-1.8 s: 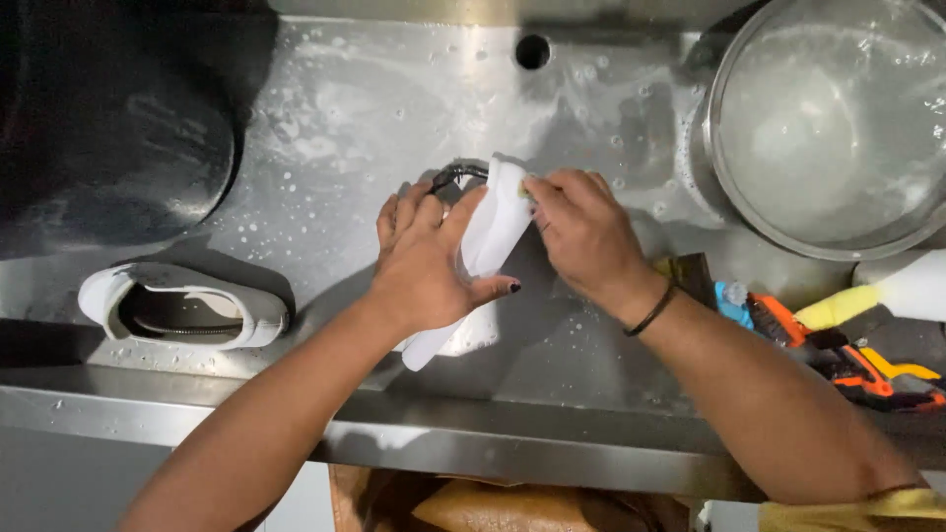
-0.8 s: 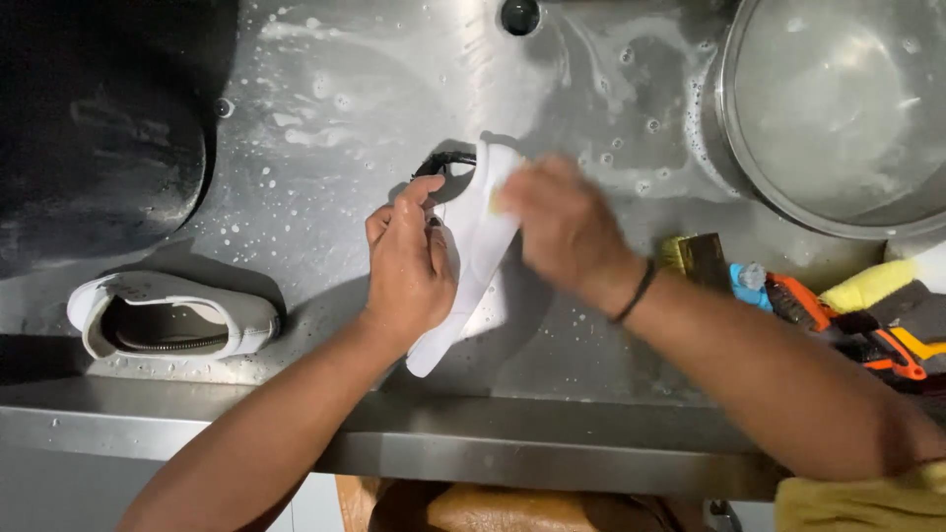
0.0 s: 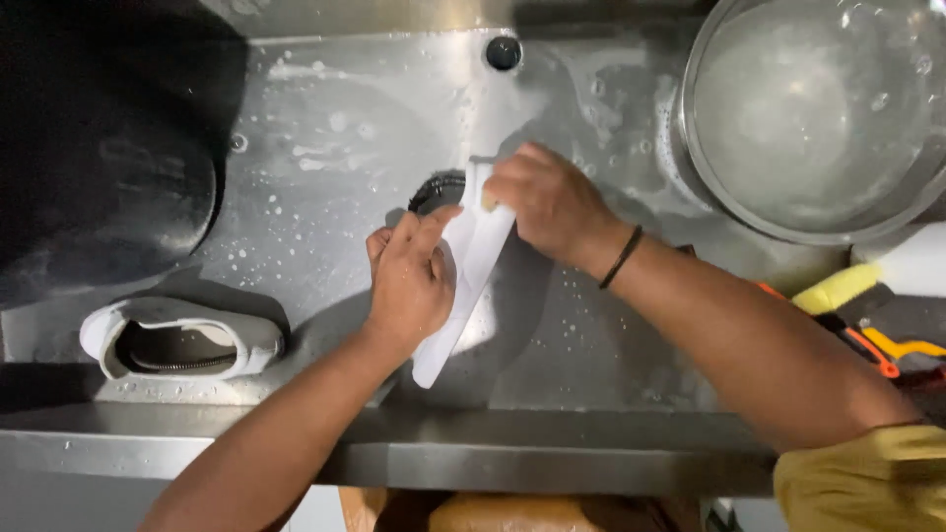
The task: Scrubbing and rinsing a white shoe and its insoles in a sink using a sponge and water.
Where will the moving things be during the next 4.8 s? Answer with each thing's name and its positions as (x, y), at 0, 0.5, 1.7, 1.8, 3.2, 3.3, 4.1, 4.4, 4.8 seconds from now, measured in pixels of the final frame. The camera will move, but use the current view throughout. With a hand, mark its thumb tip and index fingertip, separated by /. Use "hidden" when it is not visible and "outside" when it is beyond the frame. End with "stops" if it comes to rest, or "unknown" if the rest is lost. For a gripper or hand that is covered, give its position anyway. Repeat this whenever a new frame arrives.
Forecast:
small green and yellow sponge: (489, 201) (484, 223) outside outside (474, 278) (499, 240) (476, 295) (477, 301) (485, 253)
left hand: (431, 240)/(456, 214) (430, 240)/(455, 211) (425, 244)/(451, 205) (429, 237)/(445, 204) (441, 210)/(454, 193) (436, 205)/(445, 190) (439, 205)/(443, 189) stops
right hand: (502, 184)/(492, 203) (501, 213)/(489, 230) outside outside (487, 282)/(476, 290) (510, 241)/(501, 246) (486, 288)/(475, 297) (495, 279)/(484, 303) (502, 240)/(496, 266)

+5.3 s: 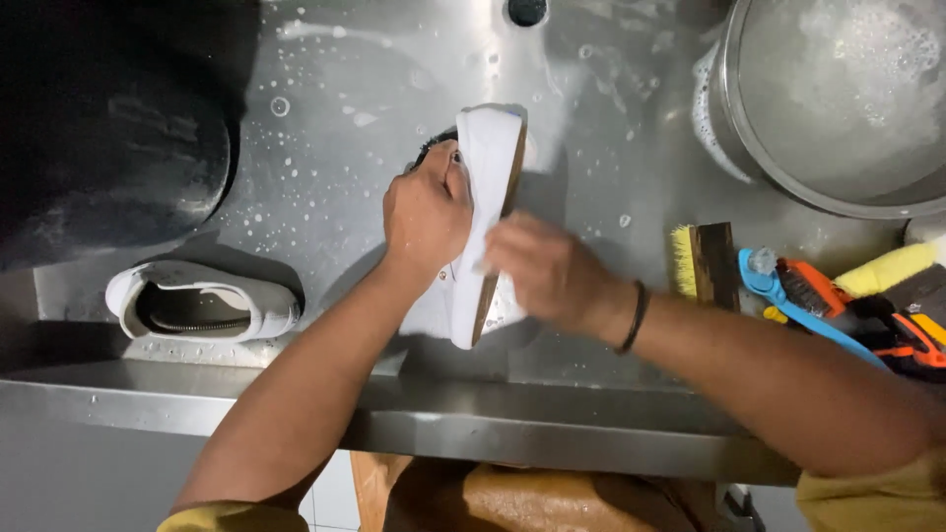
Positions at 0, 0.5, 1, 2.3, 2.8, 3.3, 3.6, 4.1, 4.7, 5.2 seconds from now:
white sneaker with tan sole: (480, 222) (479, 225) (479, 224) (492, 150) (469, 174) (454, 223) (452, 221) (361, 430) (361, 430) (418, 249)
small green and yellow sponge: (483, 265) (511, 135) (512, 138) (617, 291) (787, 405) (792, 168) (794, 67) outside outside (661, 155)
black shoe tree: (438, 140) (433, 139) (434, 137) hidden hidden hidden hidden (337, 224) stops
left hand: (450, 167)/(454, 146) (446, 167)/(451, 141) (451, 162)/(450, 142) (467, 206)/(473, 139) (435, 243)/(449, 187) (425, 170)/(417, 179) (421, 168)/(413, 163) unknown
right hand: (510, 249)/(493, 274) (543, 121)/(525, 137) (525, 102)/(514, 137) (647, 260)/(638, 262) (826, 369)/(797, 366) (763, 107)/(777, 44) (800, 79)/(810, 83) (752, 453)/(818, 339) (409, 488)/(446, 378) (670, 170)/(677, 123)

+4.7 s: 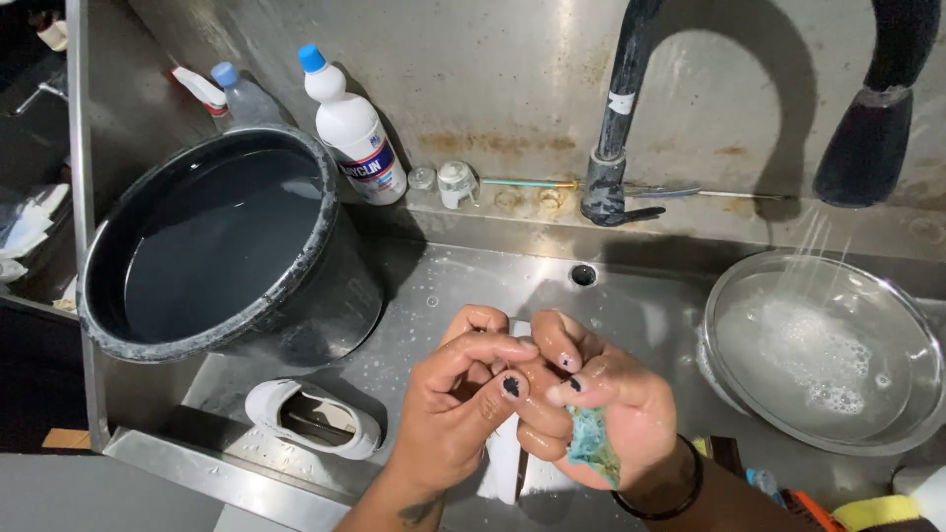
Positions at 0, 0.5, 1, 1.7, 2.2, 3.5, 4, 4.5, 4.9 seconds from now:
white sneaker with tan sole: (506, 443) (501, 400) (508, 376) (550, 353) (540, 358) stops
small green and yellow sponge: (591, 442) (680, 372) (797, 342) (622, 363) (597, 385) (591, 386) (598, 385) (605, 378) (610, 373)
black shoe tree: (469, 363) (469, 363) (479, 341) hidden hidden hidden hidden hidden hidden
left hand: (511, 382)/(527, 355) (487, 478)/(477, 392) (510, 466)/(499, 381) (569, 393)/(579, 343) (587, 391)/(586, 361) (593, 391)/(591, 363) (595, 394)/(596, 366) (598, 398)/(597, 362) (594, 387)/(592, 354)
right hand: (568, 385)/(575, 370) (680, 384)/(682, 354) (801, 338)/(786, 330) (627, 368)/(626, 354) (608, 387)/(602, 376) (621, 392)/(594, 394) (629, 391)/(600, 393) (628, 390)/(600, 390) (618, 377)/(599, 387)

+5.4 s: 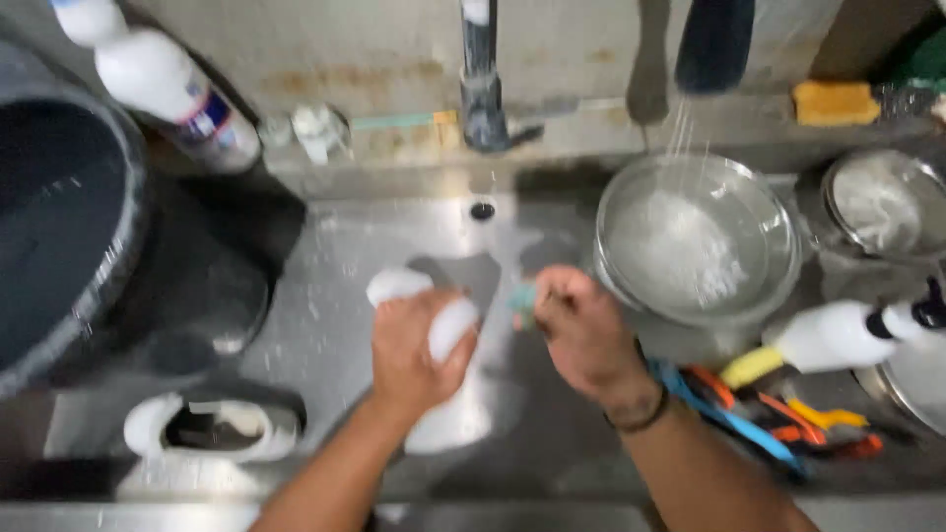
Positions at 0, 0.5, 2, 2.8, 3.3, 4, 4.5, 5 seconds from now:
white sneaker with tan sole: (426, 307) (450, 333) (480, 285) (527, 274) (510, 292) (444, 299) (468, 343) (495, 364)
small green and yellow sponge: (525, 300) (556, 309) (711, 445) (711, 445) (711, 445) hidden hidden hidden
black shoe tree: hidden hidden (506, 264) (568, 285) (556, 335) (518, 341) (507, 315) (545, 378)
left hand: (479, 326)/(466, 298) (460, 336)/(433, 293) (434, 262)/(419, 255) (506, 229)/(484, 191) (470, 240)/(449, 204) (387, 253)/(373, 230) (420, 262)/(418, 266) (481, 303)/(485, 306)
right hand: (535, 300)/(527, 295) (583, 305)/(573, 309) (682, 206)/(673, 200) (575, 176)/(563, 165) (604, 221)/(587, 214) (514, 350)/(500, 300) (544, 358)/(509, 355) (550, 365)/(531, 365)

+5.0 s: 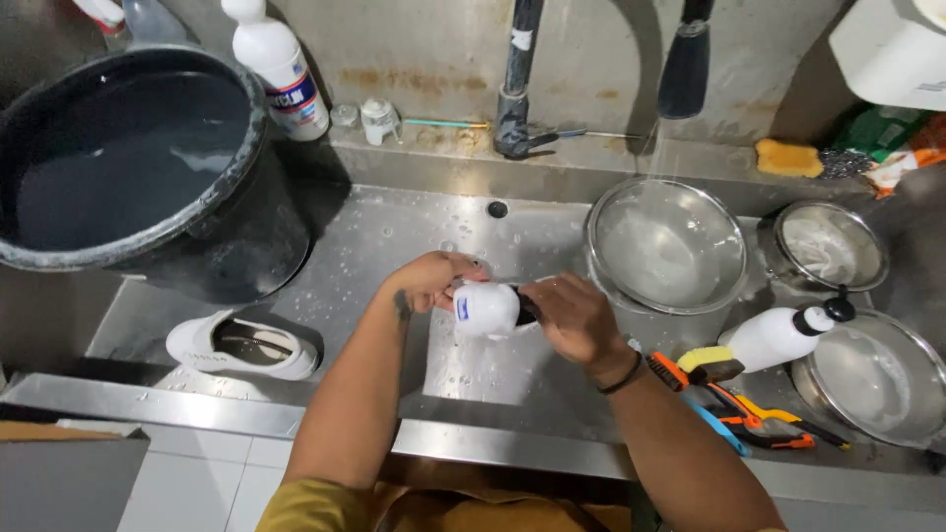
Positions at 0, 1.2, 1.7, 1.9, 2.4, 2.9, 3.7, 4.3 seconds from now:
white sneaker with tan sole: (488, 309) (521, 282) (524, 278) (528, 289) (512, 282) (517, 269) (538, 312) (518, 312)
black shoe tree: (526, 307) (553, 280) (587, 259) (595, 261) (579, 269) (563, 240) (590, 256) (563, 271)
left hand: (483, 267)/(485, 275) (535, 280)/(522, 233) (538, 312)/(512, 246) (548, 329)/(516, 265) (537, 343)/(500, 262) (532, 302)/(501, 252) (521, 278)/(525, 247) (521, 264)/(531, 237)
right hand: (531, 300)/(517, 295) (568, 264)/(549, 261) (582, 255)/(575, 248) (577, 258)/(563, 252) (558, 266)/(555, 258) (592, 250)/(586, 244) (592, 250)/(589, 249) (605, 236)/(601, 230)

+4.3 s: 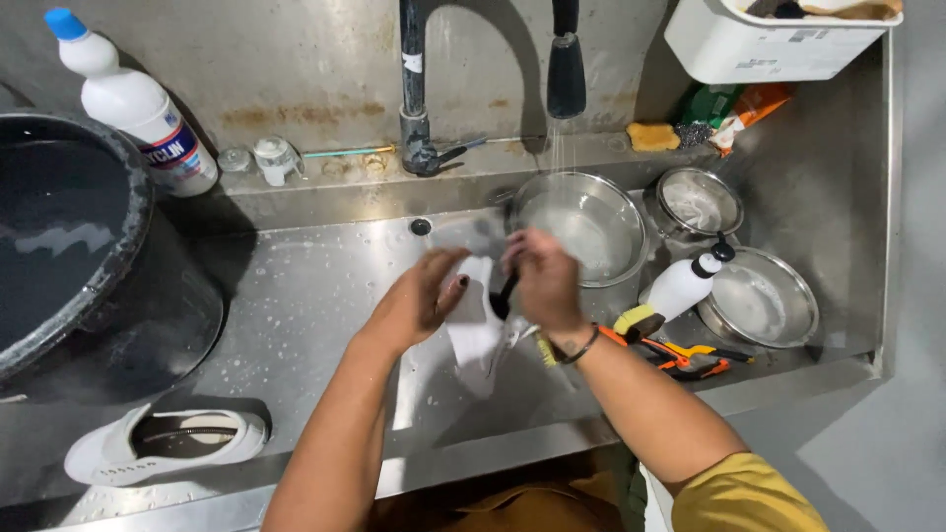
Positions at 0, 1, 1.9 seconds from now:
white sneaker with tan sole: (476, 322) (403, 298) (398, 242)
black shoe tree: (508, 273) (592, 81) (558, 142)
left hand: (469, 275)/(471, 248) (339, 228)/(339, 239) (338, 243)/(363, 261)
right hand: (536, 233)/(531, 228) (592, 88)/(584, 79) (714, 250)/(740, 203)

